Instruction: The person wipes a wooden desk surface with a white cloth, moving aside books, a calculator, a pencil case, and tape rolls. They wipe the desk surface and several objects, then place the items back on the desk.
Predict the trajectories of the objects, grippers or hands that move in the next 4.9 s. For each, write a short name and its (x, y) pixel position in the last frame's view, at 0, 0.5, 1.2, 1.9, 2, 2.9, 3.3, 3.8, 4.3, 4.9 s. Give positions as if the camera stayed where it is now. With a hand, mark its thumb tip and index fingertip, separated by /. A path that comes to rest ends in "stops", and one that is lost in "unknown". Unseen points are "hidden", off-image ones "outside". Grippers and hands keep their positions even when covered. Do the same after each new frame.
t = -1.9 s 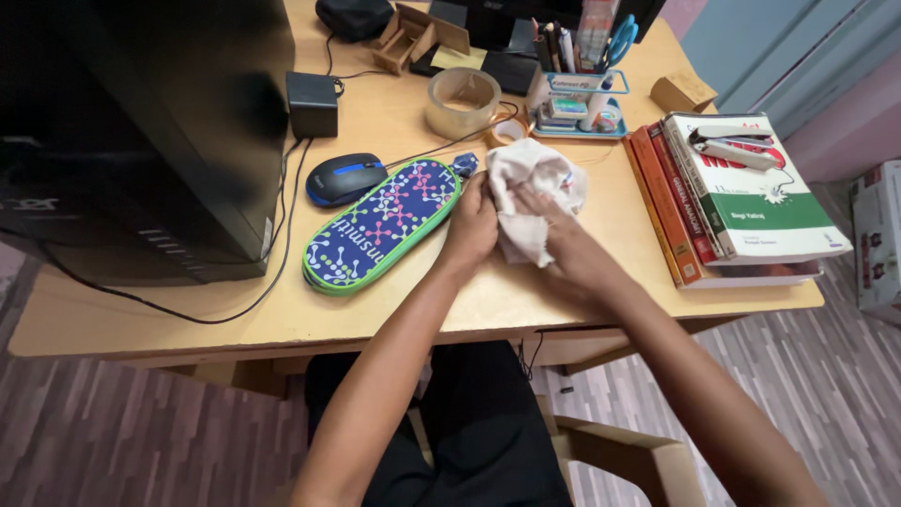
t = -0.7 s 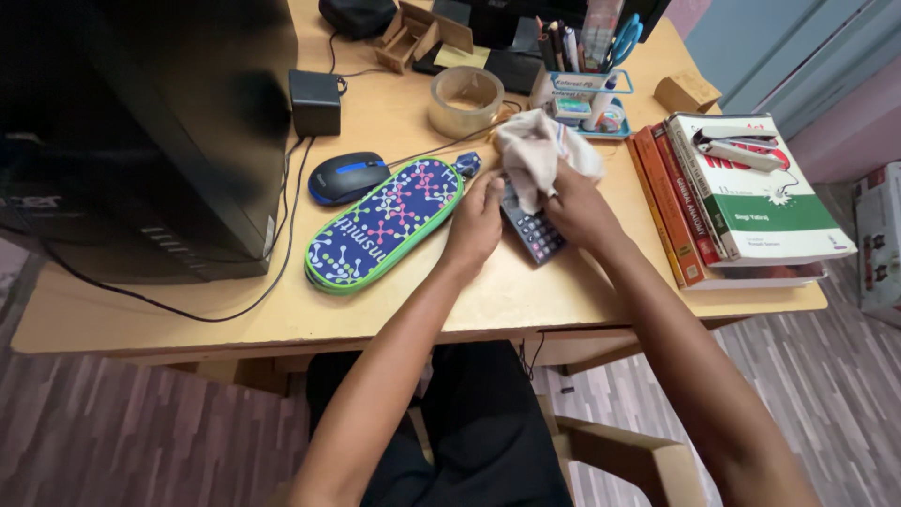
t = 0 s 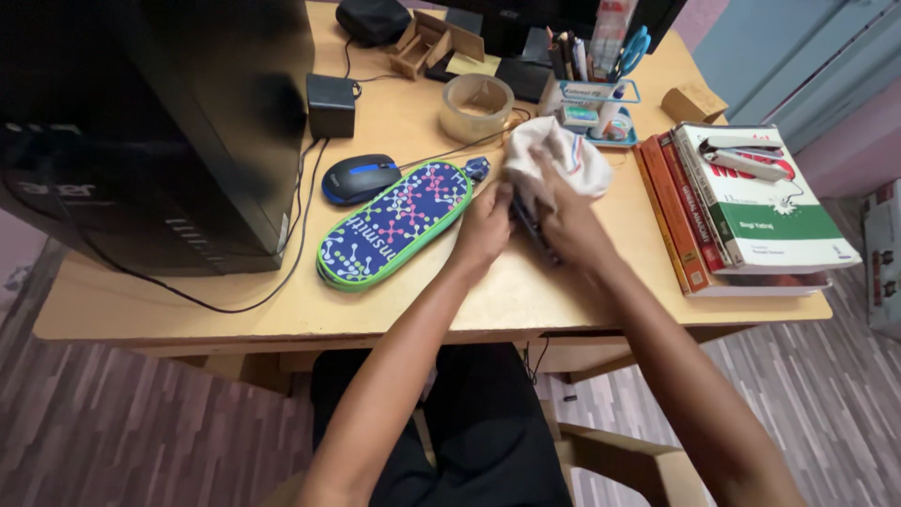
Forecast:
white cloth: (558, 159) (546, 171) (553, 231) (563, 174) (562, 173) (607, 184) (607, 184) (615, 219) (604, 219) (584, 200)
dark gray calculator: (529, 223) hidden hidden (525, 257) (533, 249) (524, 206) (584, 199) (762, 205) (757, 206) (769, 212)
left hand: (508, 191)/(521, 200) (508, 204)/(517, 175) (495, 181)/(509, 175) (505, 199)/(505, 172) (502, 204)/(504, 168) (479, 170)/(486, 149) (556, 202)/(537, 154) (577, 259)/(580, 223) (578, 258)/(575, 218) (559, 224)/(557, 201)
right hand: (541, 207)/(532, 153) (544, 236)/(521, 176) (594, 297)/(543, 263) (517, 221)/(507, 171) (531, 221)/(519, 173) (514, 267)/(553, 178) (571, 249)/(621, 173) (748, 238)/(809, 183) (744, 240)/(823, 193) (558, 249)/(562, 196)

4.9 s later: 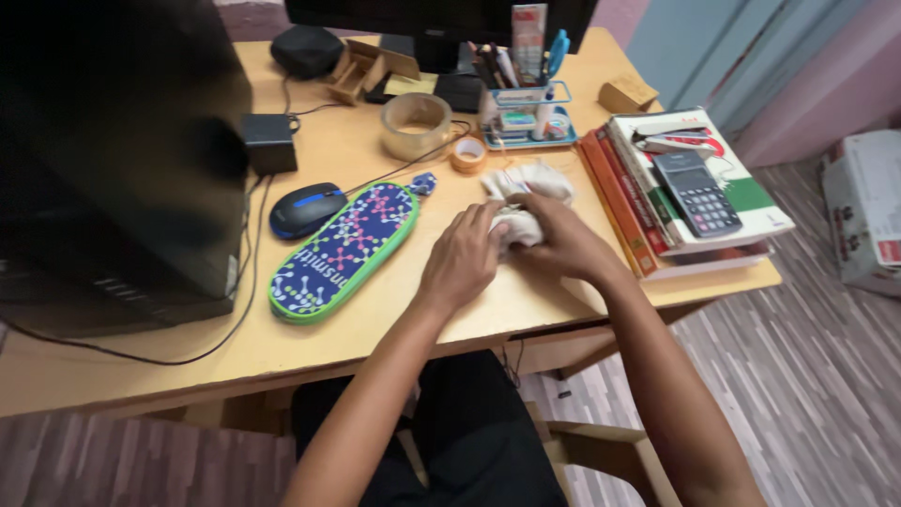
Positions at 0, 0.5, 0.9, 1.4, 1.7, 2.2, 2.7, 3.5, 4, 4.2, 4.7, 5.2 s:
white cloth: (524, 200) (480, 188) (483, 190) (521, 176) (522, 176) (521, 175) (530, 150) (465, 183) (460, 185) (492, 149) (481, 199) (484, 214)
large clear tape roll: (417, 125) (417, 125) (417, 125) (417, 125) (422, 113) (382, 133) (456, 144) (466, 177) (473, 197) (475, 205) hidden hidden
left hand: (503, 226)/(500, 204) (484, 199)/(457, 167) (484, 198)/(466, 180) (463, 190)/(457, 175) (447, 154)/(432, 110) (374, 146)/(382, 140) (429, 153)/(425, 149) (442, 224)/(451, 207) (445, 225)/(454, 207) (450, 219)/(458, 208) (467, 232)/(460, 188) (470, 255)/(480, 213)
right hand: (509, 250)/(505, 198) (478, 203)/(469, 173) (480, 208)/(475, 184) (527, 186)/(520, 166) (525, 186)/(519, 165) (524, 185)/(519, 161) (553, 163)/(539, 125) (488, 202)/(470, 153) (475, 217)/(478, 157) (512, 175)/(498, 174) (496, 231)/(497, 165) (514, 253)/(489, 177)

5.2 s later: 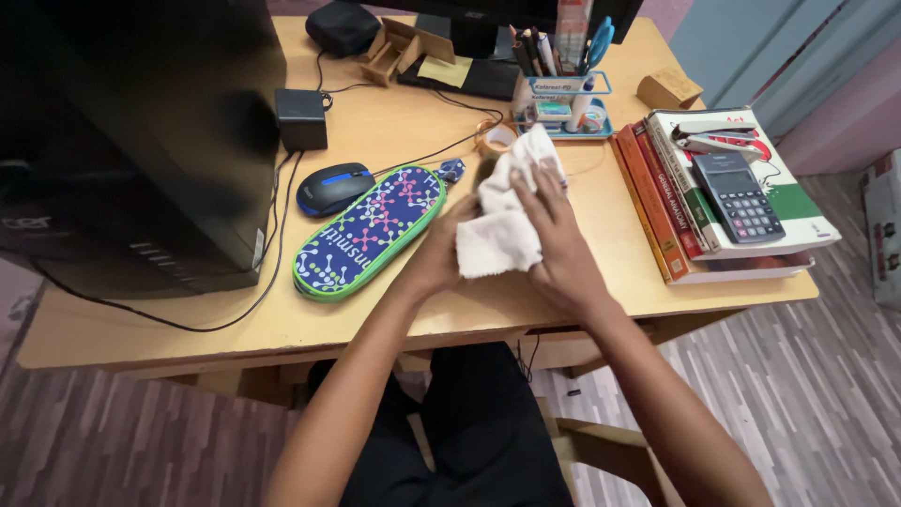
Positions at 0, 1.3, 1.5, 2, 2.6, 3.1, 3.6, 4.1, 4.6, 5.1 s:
white cloth: (507, 211) (579, 174) (548, 203) (503, 209) (576, 199) (542, 178) (529, 196) (557, 228) (515, 199) (487, 201)
large clear tape roll: hidden (516, 203) (506, 216) (507, 223) (508, 232) (505, 236) (510, 243) (489, 215) (502, 245) (493, 245)
left hand: (490, 251)/(502, 208) (492, 247)/(499, 199) (491, 233)/(495, 200) (473, 243)/(487, 204) (483, 254)/(495, 234) (509, 261)/(490, 234) (521, 284)/(484, 188) (514, 259)/(455, 169) (520, 275)/(470, 166) (518, 264)/(455, 163)
right hand: (535, 251)/(515, 173) (599, 181)/(585, 134) (548, 235)/(565, 163) (498, 233)/(516, 166) (586, 199)/(574, 175) (564, 187)/(545, 174) (529, 184)/(510, 176) (580, 251)/(559, 211) (536, 214)/(511, 176) (518, 222)/(491, 181)

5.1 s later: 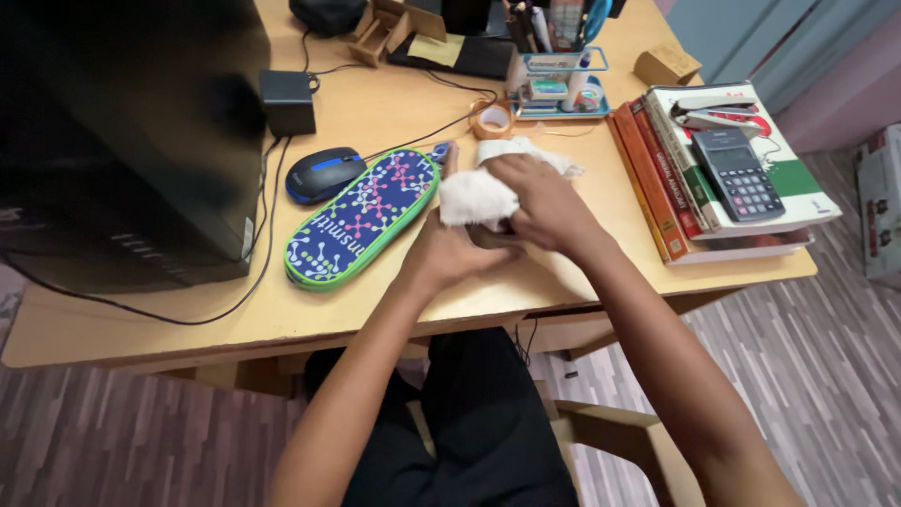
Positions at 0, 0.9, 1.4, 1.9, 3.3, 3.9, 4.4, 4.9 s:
white cloth: (486, 187) (504, 180) (524, 198) (548, 227) (547, 247) (552, 256) (590, 199) (498, 191)
large clear tape roll: (493, 232) (487, 230) (484, 229) (501, 211) (493, 194) (493, 196) (489, 198) (350, 163)
left hand: (518, 252)/(452, 149) (508, 251)/(436, 147) (514, 255)/(445, 150) (513, 254)/(463, 159) (499, 240)/(453, 170) (498, 244)/(447, 165) (503, 248)/(450, 166) (390, 198)/(294, 140)
right hand: (517, 209)/(489, 167) (500, 235)/(472, 184) (553, 277)/(526, 244) (540, 232)/(538, 175) (529, 226)/(547, 205) (547, 238)/(551, 209) (533, 199)/(540, 166) (434, 245)/(393, 211)

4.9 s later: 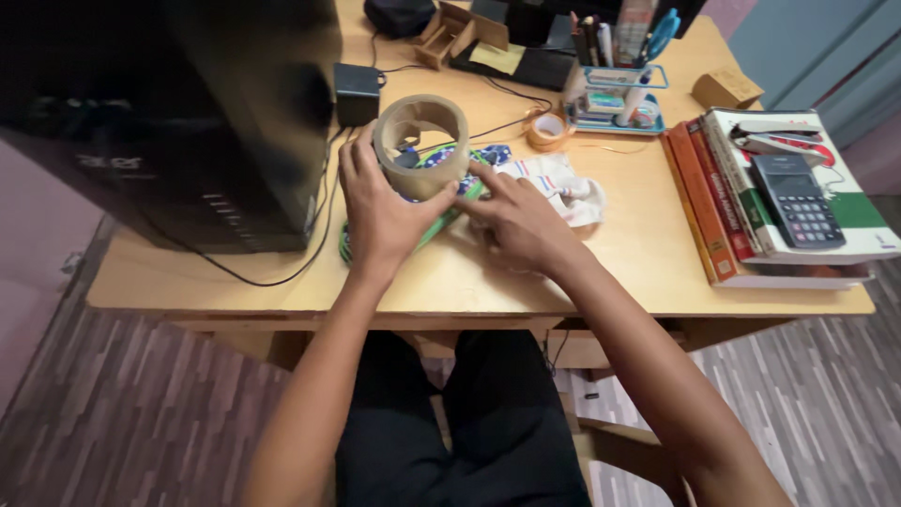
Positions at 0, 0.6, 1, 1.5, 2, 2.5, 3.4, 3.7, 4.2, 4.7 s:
white cloth: (556, 190) (646, 192) (644, 197) (584, 195) (563, 191) (539, 207) (565, 205) (610, 176) (604, 166) (592, 174)
large clear tape roll: (421, 146) (436, 191) (421, 189) stops
blue and green patterned pencil case: (429, 211) (540, 203) (546, 204) (554, 188) (559, 194) (556, 190) (585, 211) (562, 224) (563, 217) (560, 214)
left hand: (454, 184)/(374, 119) (456, 233)/(395, 161) (444, 229)/(375, 161) (545, 256)/(508, 184) (546, 255)/(497, 172) (546, 257)/(497, 175) (521, 220)/(520, 205) (524, 228)/(517, 204) (521, 225)/(505, 201) (520, 217)/(509, 206)
right hand: (486, 236)/(452, 198) (614, 219)/(587, 193) (620, 241)/(636, 182) (538, 238)/(527, 196) (542, 244)/(522, 197) (543, 235)/(514, 188) (555, 231)/(546, 184) (588, 195)/(586, 149) (609, 185)/(608, 144) (590, 201)/(592, 158)

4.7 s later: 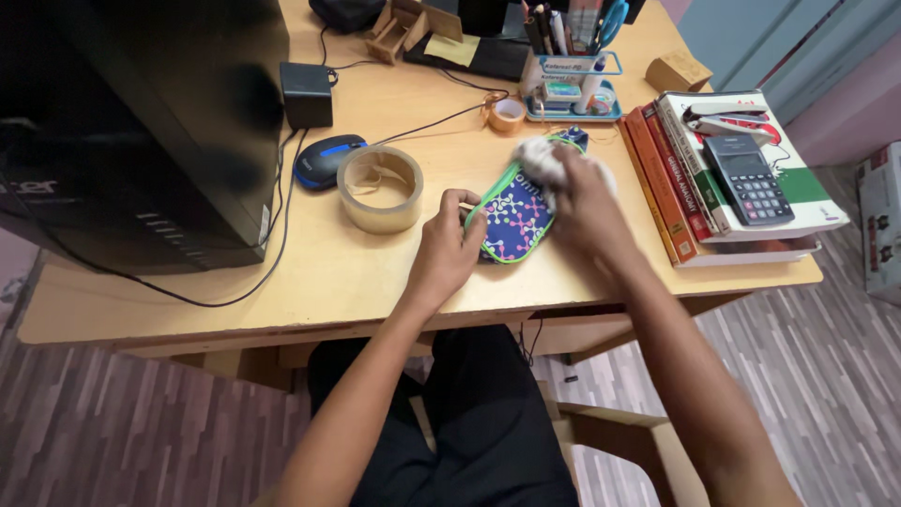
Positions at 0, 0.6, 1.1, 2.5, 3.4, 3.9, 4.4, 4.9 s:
white cloth: (552, 165) (550, 148) (530, 174) (553, 162) (552, 185) (515, 200) (499, 200) (528, 210)
blue and green patterned pencil case: (524, 207) (520, 204) (521, 208) (516, 212) (536, 149) (646, 176) (646, 191) (635, 180)
left hand: (483, 213)/(472, 203) (482, 216)/(471, 205) (505, 233)/(476, 194) (475, 247)/(490, 215) (511, 207)/(502, 171) (668, 223)/(672, 218) (599, 188)/(575, 167) (528, 204)/(511, 176)
right hand: (553, 192)/(551, 149) (566, 171)/(558, 134) (539, 199)/(534, 153) (568, 190)/(548, 152) (540, 224)/(560, 181) (511, 236)/(525, 195) (557, 215)/(565, 172) (597, 197)/(611, 163)

